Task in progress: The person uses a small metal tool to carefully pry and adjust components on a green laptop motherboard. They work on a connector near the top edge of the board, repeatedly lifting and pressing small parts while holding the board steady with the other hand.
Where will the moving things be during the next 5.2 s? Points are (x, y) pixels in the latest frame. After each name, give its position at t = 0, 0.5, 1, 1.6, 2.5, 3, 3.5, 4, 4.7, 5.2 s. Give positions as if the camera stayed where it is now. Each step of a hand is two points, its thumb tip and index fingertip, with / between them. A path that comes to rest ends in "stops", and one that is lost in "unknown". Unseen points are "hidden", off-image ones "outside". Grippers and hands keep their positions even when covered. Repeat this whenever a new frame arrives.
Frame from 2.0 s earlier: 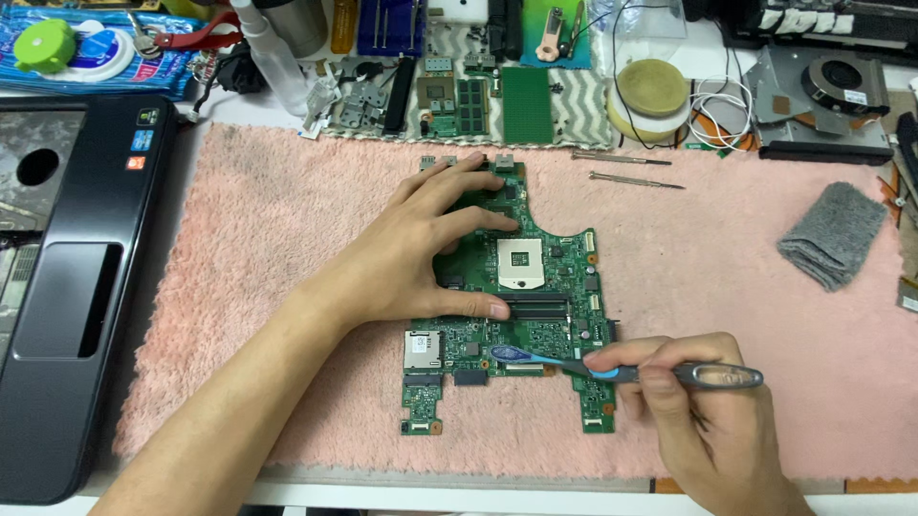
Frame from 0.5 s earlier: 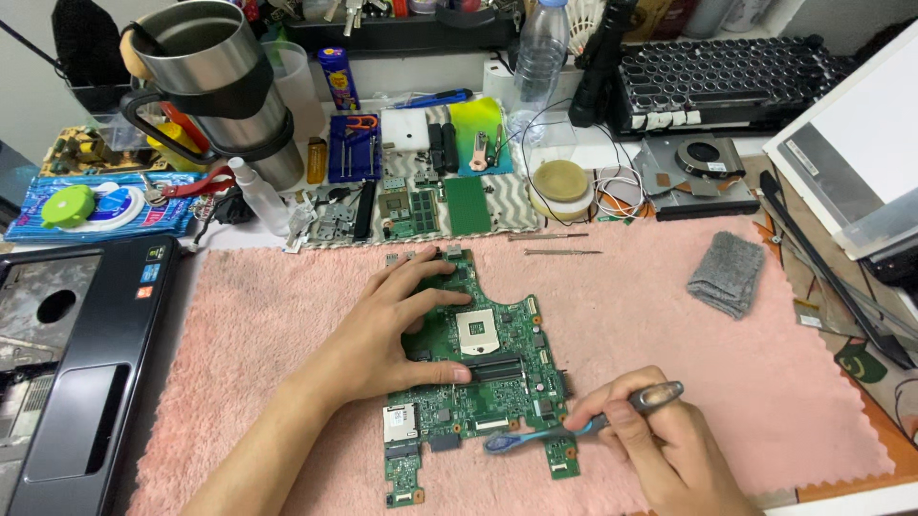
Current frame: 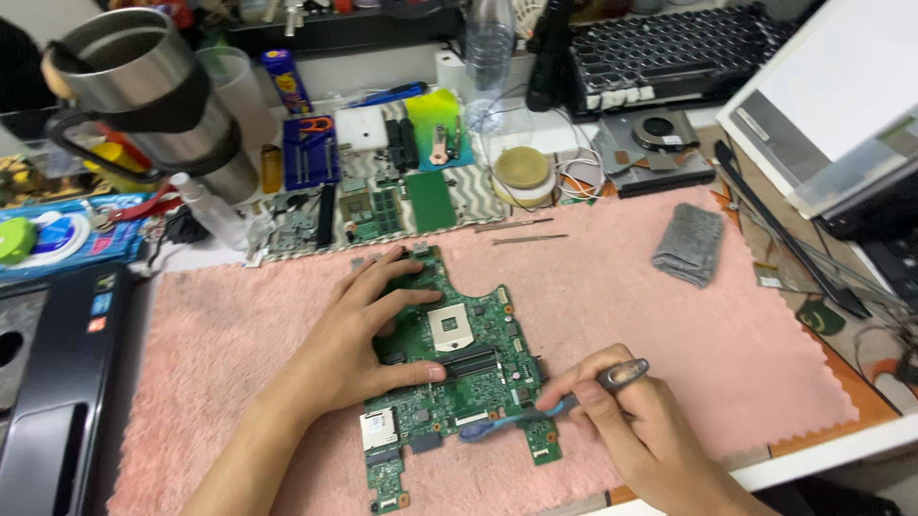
gray and blue toothbrush: (559, 406) (597, 379) (630, 321) stops
small metal precision screwdriver: hidden hidden hidden hidden (514, 307) (504, 338) (510, 332) (502, 354) (491, 355) (487, 357)
left hand: (441, 377)/(440, 299) (440, 379)/(439, 298) (440, 382)/(438, 302) (443, 380)/(438, 303) (432, 350)/(432, 302) (430, 361)/(432, 312) (438, 382)/(434, 312) stops
right hand: (586, 384)/(567, 402) (622, 352)/(609, 371) (722, 293)/(763, 248) (565, 385)/(541, 350) (499, 320)/(489, 341) (492, 367)/(490, 342) (496, 357)/(496, 342) (485, 377)/(482, 370) (474, 373)/(479, 374) (478, 379)/(475, 364)

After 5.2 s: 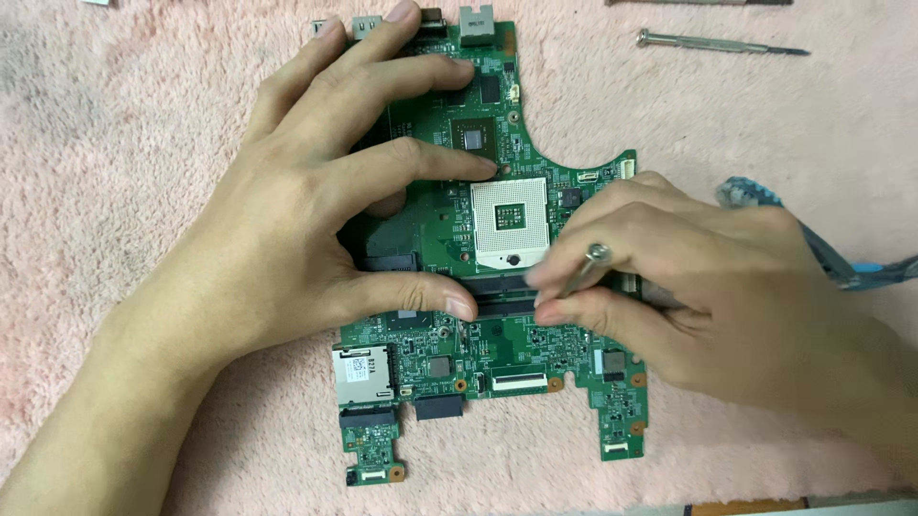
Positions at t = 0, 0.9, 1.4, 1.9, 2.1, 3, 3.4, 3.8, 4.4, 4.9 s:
small metal precision screwdriver: (572, 280) (577, 277) (583, 280) (574, 278) (594, 260) (720, 278) (667, 320) (661, 330) (636, 330) (632, 334)
right hand: (543, 312)/(547, 289) (562, 311)/(546, 219) (573, 320)/(564, 215) (554, 295)/(538, 288) (560, 297)/(545, 264) (682, 282)/(676, 282) (620, 329)/(632, 302) (613, 336)/(622, 315) (624, 336)/(613, 320) (633, 324)/(605, 323)

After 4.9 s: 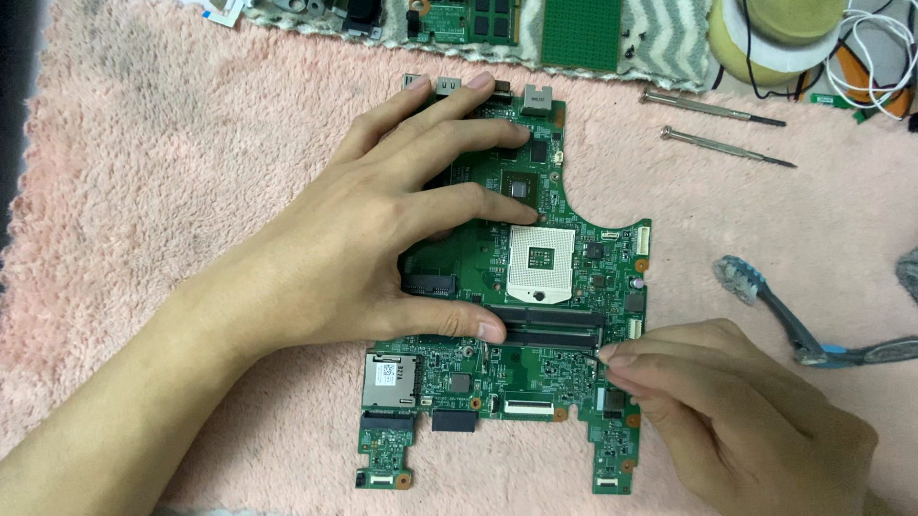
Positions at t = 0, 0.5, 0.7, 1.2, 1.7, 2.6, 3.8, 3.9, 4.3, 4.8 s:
green laptop motherboard: (505, 315) (505, 315) (505, 315) (505, 315) (505, 315) (505, 315) (477, 316) (472, 314) (486, 373) (465, 386)
small metal precision screwdriver: (638, 376) (643, 379) (645, 380) (649, 383) (653, 384) (670, 386) (795, 303) (797, 297) (849, 236) (770, 321)
left hand: (502, 344)/(531, 226) (503, 348)/(531, 226) (506, 343)/(535, 222) (507, 343)/(539, 216) (508, 342)/(539, 218) (503, 357)/(549, 229) (570, 371)/(553, 219) (560, 348)/(508, 226) (587, 302)/(507, 141) (465, 285)/(411, 211)
right hand: (641, 367)/(615, 363) (644, 364)/(614, 361) (650, 357)/(608, 355) (614, 370)/(621, 362) (620, 362)/(620, 359) (637, 358)/(636, 358) (765, 317)/(770, 304) (764, 316)/(761, 299) (814, 241)/(832, 212) (732, 333)/(793, 330)

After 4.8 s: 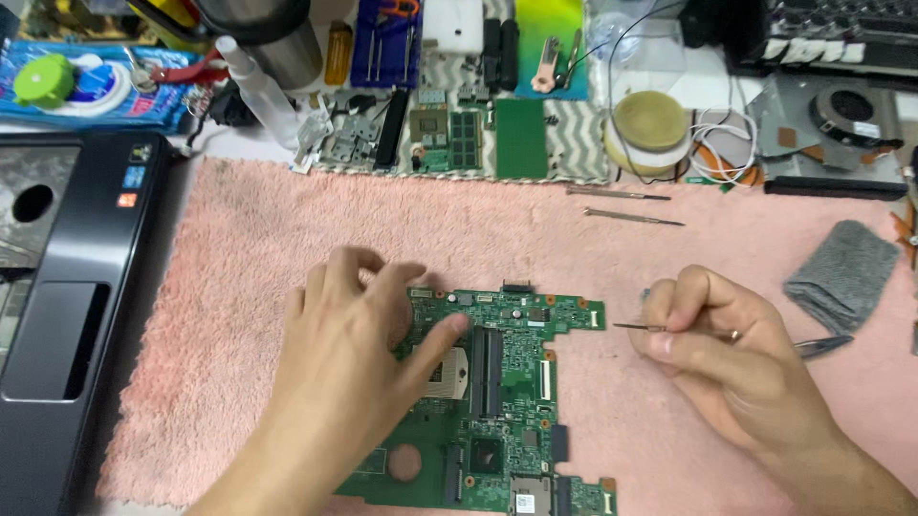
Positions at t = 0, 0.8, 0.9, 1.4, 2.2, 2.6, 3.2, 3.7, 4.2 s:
small metal precision screwdriver: (674, 331) (591, 333) (582, 344) (568, 350) (568, 354) (566, 360) (568, 363) (572, 356) (566, 361)
left hand: (459, 324)/(420, 278) (479, 297)/(483, 269) (477, 310)/(483, 275) (474, 317)/(475, 293) (475, 316)/(479, 296) (475, 313)/(476, 298) (475, 312)/(472, 302) stops
right hand: (654, 345)/(688, 334) (568, 346)/(559, 348) (555, 348)/(548, 351) (532, 349)/(544, 350) (536, 353)/(546, 354) (535, 356)/(556, 357) (533, 363)/(549, 365) (535, 356)/(561, 355) (531, 354)/(558, 362)

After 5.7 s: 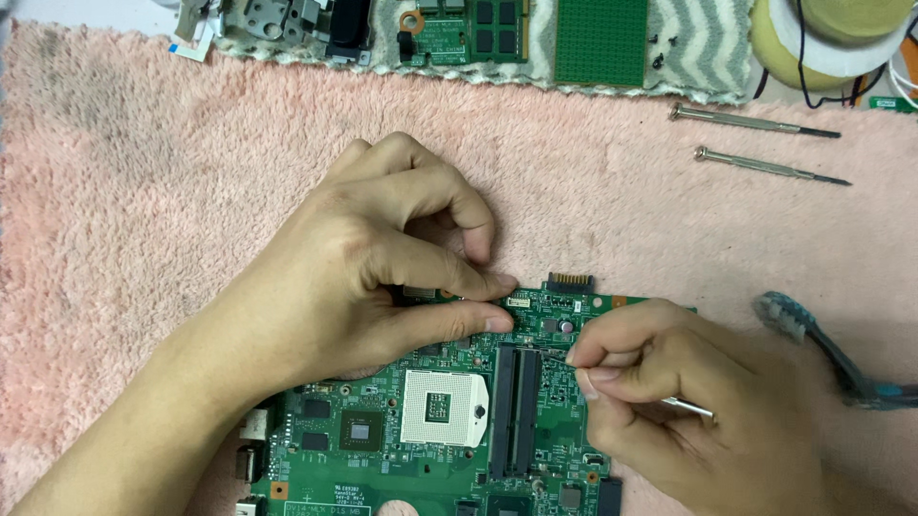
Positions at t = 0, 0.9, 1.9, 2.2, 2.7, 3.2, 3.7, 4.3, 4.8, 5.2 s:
small metal precision screwdriver: (641, 391) (648, 395) (642, 397) (635, 395) (626, 396) (629, 378) (673, 327) (606, 330) (599, 320) (600, 319)
left hand: (512, 335)/(503, 314) (511, 339)/(504, 313) (515, 337)/(509, 312) (520, 330)/(508, 315) (519, 333)/(523, 311) (514, 342)/(517, 309) (515, 350)/(517, 317) (509, 345)/(522, 305) (507, 314)/(609, 281) (482, 315)/(617, 289)
right hand: (592, 378)/(624, 396) (593, 383)/(631, 400) (587, 383)/(626, 404) (590, 387)/(637, 406) (590, 382)/(633, 407) (582, 385)/(616, 386) (627, 349)/(701, 237) (565, 348)/(554, 323) (568, 353)/(579, 312) (565, 350)/(605, 343)

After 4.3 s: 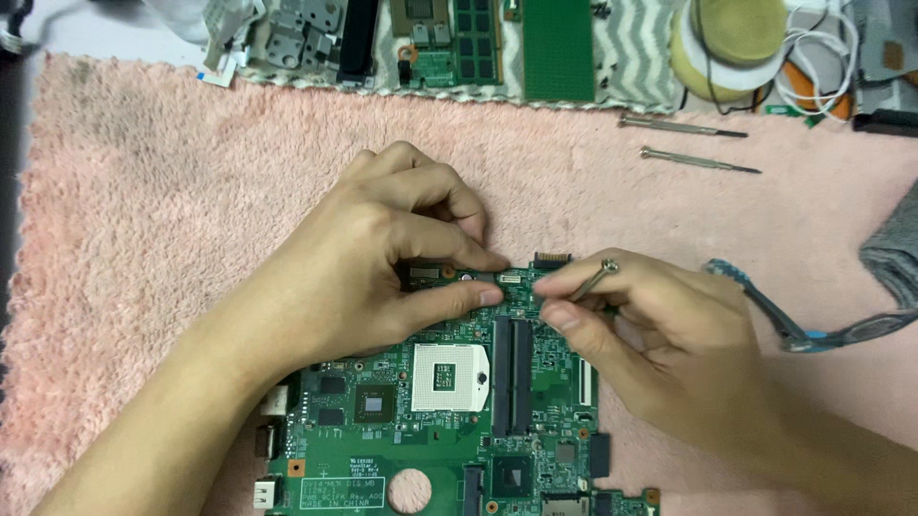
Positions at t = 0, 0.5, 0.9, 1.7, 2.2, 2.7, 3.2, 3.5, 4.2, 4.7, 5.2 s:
small metal precision screwdriver: (581, 291) (574, 293) (574, 295) (567, 290) (562, 292) (562, 286) (560, 290) (567, 284) (570, 293) (572, 284) (569, 282)
left hand: (502, 310)/(510, 276) (500, 276)/(580, 236) (478, 285)/(587, 245) (499, 279)/(584, 239) (506, 279)/(582, 243) (507, 281)/(579, 241) (509, 275)/(579, 243) (511, 281)/(573, 209) (495, 291)/(549, 205) (501, 288)/(568, 236) (510, 290)/(577, 226)
right hand: (549, 310)/(538, 291) (551, 324)/(556, 289) (547, 324)/(581, 317) (547, 320)/(549, 289) (540, 326)/(539, 300) (538, 325)/(537, 293) (536, 322)/(539, 296) (543, 318)/(540, 288) (540, 319)/(538, 310) (542, 313)/(548, 304) (538, 301)/(544, 300)

